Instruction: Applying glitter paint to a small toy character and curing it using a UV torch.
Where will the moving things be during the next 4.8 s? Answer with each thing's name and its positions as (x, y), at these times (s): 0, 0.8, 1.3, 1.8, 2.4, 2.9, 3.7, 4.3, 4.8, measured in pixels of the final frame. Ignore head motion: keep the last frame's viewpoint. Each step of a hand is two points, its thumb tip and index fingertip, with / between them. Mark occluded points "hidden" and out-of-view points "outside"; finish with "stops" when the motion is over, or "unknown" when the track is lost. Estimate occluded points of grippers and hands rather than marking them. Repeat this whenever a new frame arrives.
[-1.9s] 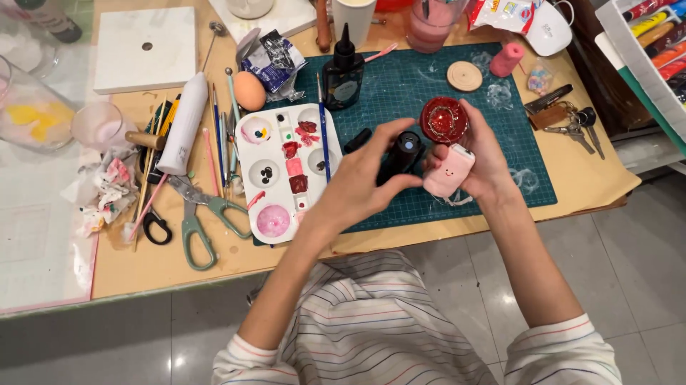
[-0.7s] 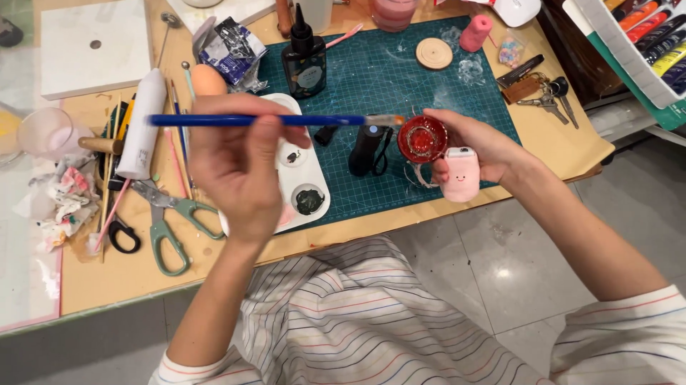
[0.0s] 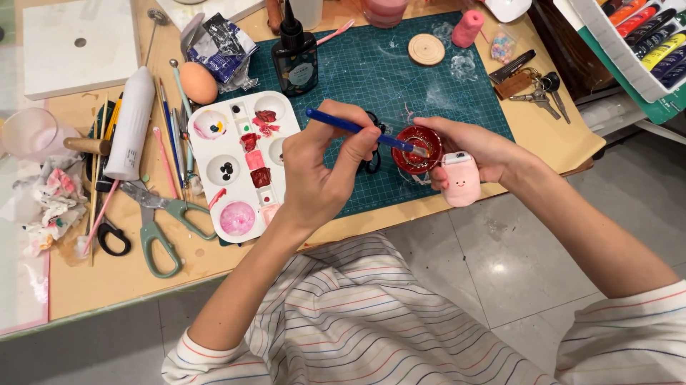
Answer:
blue paintbrush: (367, 133) (351, 122) (338, 120) (339, 124) (339, 136) (346, 137) (339, 145) (345, 150) (353, 154)
round red glittery cup: (416, 150) (419, 150) (423, 153) (427, 159) (434, 163) stops
pink smiley-face toy: (461, 180) (464, 180) (469, 182) (474, 187) (481, 191) stops
left hand: (373, 132)/(369, 130) (350, 118)/(348, 116) (321, 110)/(321, 108) (311, 108)/(314, 109) (311, 125)/(314, 123) (318, 125)/(320, 124) (309, 137)/(312, 134) (318, 142)/(320, 138) (329, 145)/(330, 140)
right hand: (418, 120)/(418, 154) (421, 120)/(414, 152) (425, 121)/(419, 155) (427, 125)/(422, 164) (433, 128)/(429, 169) (437, 133)/(439, 176) (439, 131)/(434, 170) (436, 129)/(432, 169) (433, 131)/(430, 175)

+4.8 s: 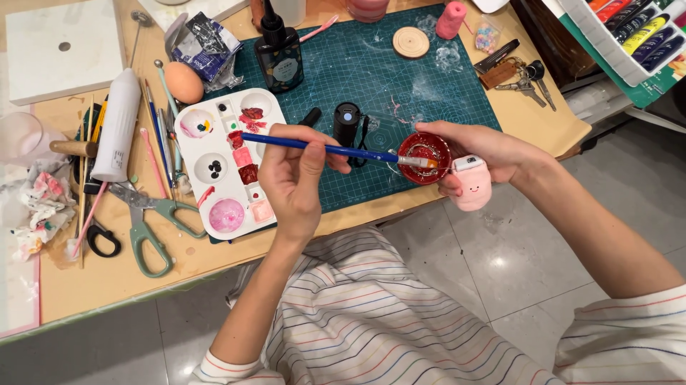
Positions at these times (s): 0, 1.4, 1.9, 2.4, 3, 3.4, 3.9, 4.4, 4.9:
blue paintbrush: (339, 150) (326, 122) (342, 127) (325, 122) (324, 121) (329, 126) (327, 129) (336, 131) (328, 131)
round red glittery cup: (424, 158) (420, 178) (418, 187) (417, 186) (416, 191) (416, 190) (418, 187) stops
pink smiley-face toy: (471, 183) (469, 192) stops
left hand: (316, 143)/(317, 138) (299, 96)/(304, 98) (321, 100)/(326, 103) (302, 96)/(308, 100) (300, 95)/(305, 97) (303, 99)/(308, 102) (301, 102)/(307, 105) (309, 105)/(314, 109) (300, 104)/(306, 107)
right hand: (420, 126)/(418, 170) (410, 147)/(412, 187) (405, 158)/(409, 191) (403, 156)/(406, 185) (402, 159)/(406, 191) (402, 158)/(409, 191) (404, 157)/(411, 192) (404, 154)/(408, 184) (404, 153)/(408, 184)

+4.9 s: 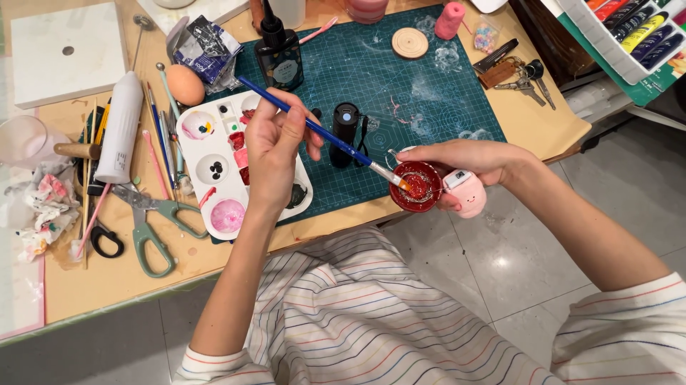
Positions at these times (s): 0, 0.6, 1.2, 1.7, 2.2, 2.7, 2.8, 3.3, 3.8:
blue paintbrush: (325, 134) (343, 128) (321, 129) (322, 130) (335, 129) (319, 132) (317, 142) (317, 159) (230, 133)
round red glittery cup: (415, 186) (413, 186) (414, 183) (415, 180) (416, 180) (417, 176) (416, 172) (416, 164) (426, 143)
pink smiley-face toy: (464, 194) (462, 193) (463, 191) (465, 190) (465, 190) (466, 188) (465, 186) (464, 182) (465, 169)
left hand: (297, 107)/(302, 110) (322, 103)/(325, 108) (296, 109)/(298, 110) (298, 114)/(300, 116) (318, 113)/(319, 114) (303, 118)/(302, 119) (306, 132)/(303, 131) (310, 154)/(303, 152) (200, 145)/(199, 140)
right hand: (401, 155)/(405, 186) (401, 153)/(401, 178) (404, 152)/(406, 183) (405, 148)/(408, 181) (404, 148)/(409, 180) (408, 144)/(405, 177) (408, 139)/(416, 179) (410, 133)/(414, 174) (422, 112)/(417, 162)

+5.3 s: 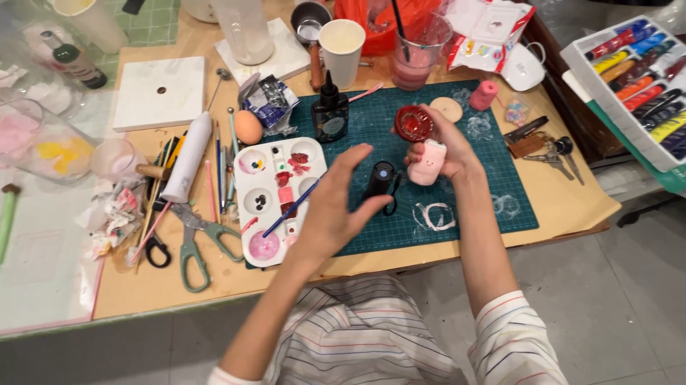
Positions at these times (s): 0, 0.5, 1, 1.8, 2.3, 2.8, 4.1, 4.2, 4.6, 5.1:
black UV torch: (378, 184) (410, 67) (432, 52) (402, 84) (394, 85) (372, 85) (375, 94) (374, 93) (366, 93) (367, 94)
round red glittery cup: (414, 123) (421, 128) (420, 133) (414, 141) (412, 141) (405, 142) (406, 150) (405, 150) (414, 140) (412, 141)
pink smiley-face toy: (428, 163) (434, 164) (423, 167) (421, 174) (416, 176) (413, 175) (410, 180) (410, 180) (418, 174) (416, 174)
left hand: (384, 196)/(368, 150) (424, 55)/(399, 22) (446, 63)/(432, 26) (422, 102)/(396, 76) (414, 94)/(372, 57) (392, 89)/(352, 61) (397, 100)/(354, 70) (397, 100)/(353, 70) (388, 99)/(342, 74) (391, 100)/(344, 70)
right hand: (425, 105)/(395, 133) (436, 106)/(418, 126) (432, 115)/(413, 128) (426, 120)/(406, 131) (420, 118)/(394, 139) (419, 118)/(398, 142) (409, 128)/(390, 144) (407, 128)/(391, 143) (425, 115)/(403, 129) (423, 116)/(401, 127)

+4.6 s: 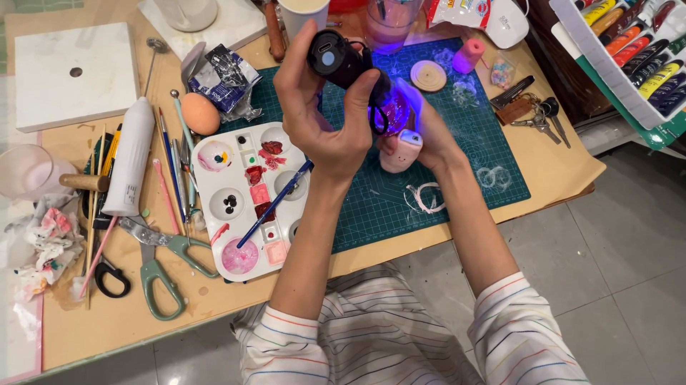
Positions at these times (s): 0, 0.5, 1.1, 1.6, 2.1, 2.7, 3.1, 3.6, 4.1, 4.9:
black UV torch: (345, 66) (347, 66) (348, 66) (389, 78) stops
round red glittery cup: (393, 112) (391, 113) (383, 122) (366, 119) stops
left hand: (372, 71)/(311, 41) (377, 73)/(313, 35) (376, 73)/(320, 40) (412, 86)/(380, 38) (410, 85)/(377, 39) (408, 84)/(377, 38) (410, 86)/(380, 34) (413, 87)/(383, 36) (411, 86)/(378, 34) (408, 84)/(379, 34)
right hand: (405, 82)/(379, 100) (403, 82)/(378, 97) (387, 96)/(371, 116) (393, 96)/(371, 106) stops

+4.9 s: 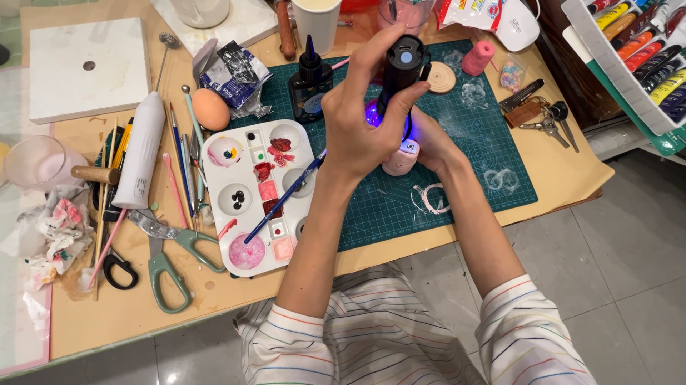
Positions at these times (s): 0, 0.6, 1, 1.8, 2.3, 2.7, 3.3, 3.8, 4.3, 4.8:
black UV torch: (402, 75) (401, 73) (396, 69) (385, 64) (395, 71) (395, 71) (394, 70) (393, 69) (380, 62) (369, 59)
round red glittery cup: (375, 115) (376, 111) (372, 112) (392, 122) (373, 115) (372, 114) (371, 114) (371, 114) (391, 123) (387, 125)
left hand: (421, 82)/(396, 31) (423, 82)/(397, 32) (416, 75)/(389, 29) (406, 71)/(370, 24) (415, 76)/(386, 29) (415, 76)/(387, 31) (414, 77)/(386, 30) (414, 77)/(384, 30) (402, 70)/(365, 30) (389, 65)/(349, 26)
right hand: (398, 97)/(379, 107) (399, 97)/(377, 106) (400, 93)/(376, 122) stops

